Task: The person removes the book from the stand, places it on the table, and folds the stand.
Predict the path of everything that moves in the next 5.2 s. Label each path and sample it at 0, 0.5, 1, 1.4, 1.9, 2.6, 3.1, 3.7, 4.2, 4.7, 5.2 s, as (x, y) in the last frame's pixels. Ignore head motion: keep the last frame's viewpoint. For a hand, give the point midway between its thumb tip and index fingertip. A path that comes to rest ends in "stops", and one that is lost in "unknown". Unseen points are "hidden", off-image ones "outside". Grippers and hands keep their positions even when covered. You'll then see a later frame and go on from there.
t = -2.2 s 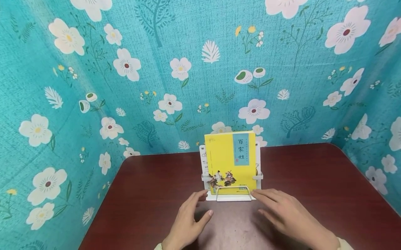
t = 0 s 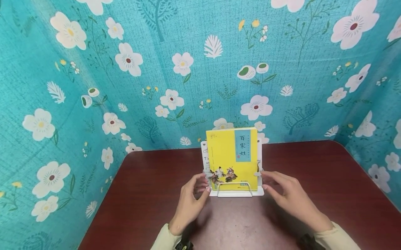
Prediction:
left hand: (212, 181) (211, 177) (211, 175) (211, 172) (212, 170) (211, 166) (212, 164) stops
right hand: (265, 181) (262, 176) (264, 174) (264, 170) (264, 167) (264, 161) (262, 159) (260, 157) (261, 158) (261, 160) (261, 162)

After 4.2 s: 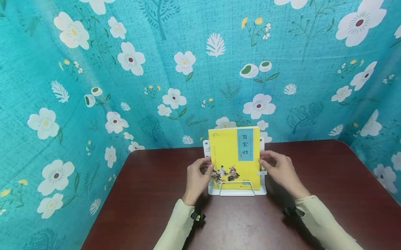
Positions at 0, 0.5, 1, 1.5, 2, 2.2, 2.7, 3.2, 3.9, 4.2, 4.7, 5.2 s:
yellow book: (235, 159) (235, 159) (235, 159) (235, 159) (235, 158) (235, 157) (235, 153) (234, 149) (234, 144) (234, 143) stops
left hand: (216, 162) (215, 163) (216, 163) (216, 163) (216, 163) (216, 162) (215, 157) (214, 155) (214, 150) (214, 148) stops
right hand: (264, 157) (264, 159) (263, 161) (263, 162) (264, 161) (264, 161) (264, 156) (264, 152) (263, 148) (264, 146) stops

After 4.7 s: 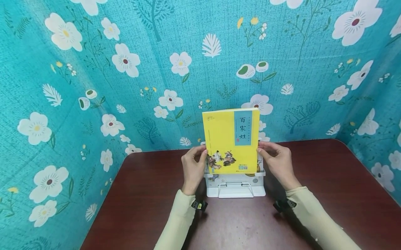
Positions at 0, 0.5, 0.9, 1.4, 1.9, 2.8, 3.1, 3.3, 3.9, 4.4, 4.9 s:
yellow book: (232, 142) (232, 142) (232, 142) (234, 143) (237, 145) (243, 148) (246, 149) (247, 150) (253, 153) (258, 155) (268, 157)
left hand: (210, 148) (211, 149) (211, 149) (212, 149) (214, 150) (220, 151) (222, 153) (223, 153) (229, 155) (235, 157) (244, 160)
right hand: (261, 146) (262, 145) (262, 145) (264, 145) (267, 147) (274, 150) (276, 151) (276, 151) (282, 155) (286, 157) (297, 159)

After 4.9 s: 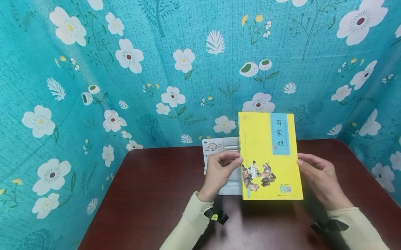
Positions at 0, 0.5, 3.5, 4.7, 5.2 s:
yellow book: (269, 155) (276, 156) (310, 165) (313, 174) (313, 178)
left hand: (246, 157) (251, 159) (282, 168) (286, 177) (288, 181)
right hand: (298, 158) (306, 160) unknown

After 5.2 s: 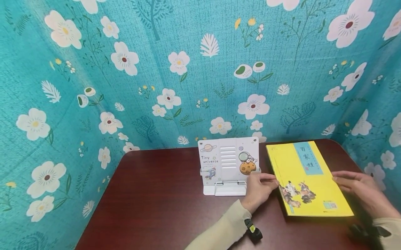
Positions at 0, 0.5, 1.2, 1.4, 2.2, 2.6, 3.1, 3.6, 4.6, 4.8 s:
yellow book: (306, 178) (306, 180) (305, 182) (305, 184) (303, 186) stops
left hand: (283, 181) (284, 185) (283, 188) (284, 190) (285, 193) (285, 194) (285, 196) (283, 194) (275, 187) (271, 187)

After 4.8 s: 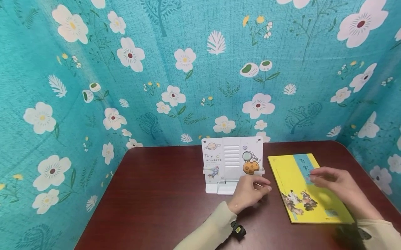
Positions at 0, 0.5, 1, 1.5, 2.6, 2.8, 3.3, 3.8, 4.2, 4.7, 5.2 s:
left hand: (274, 187) (260, 180) (252, 175) (236, 164) (209, 154) (207, 154) (207, 155) stops
right hand: (314, 177) (303, 175) (293, 172) (285, 170) (277, 167) (275, 165) (272, 161) (269, 159) (266, 159) stops

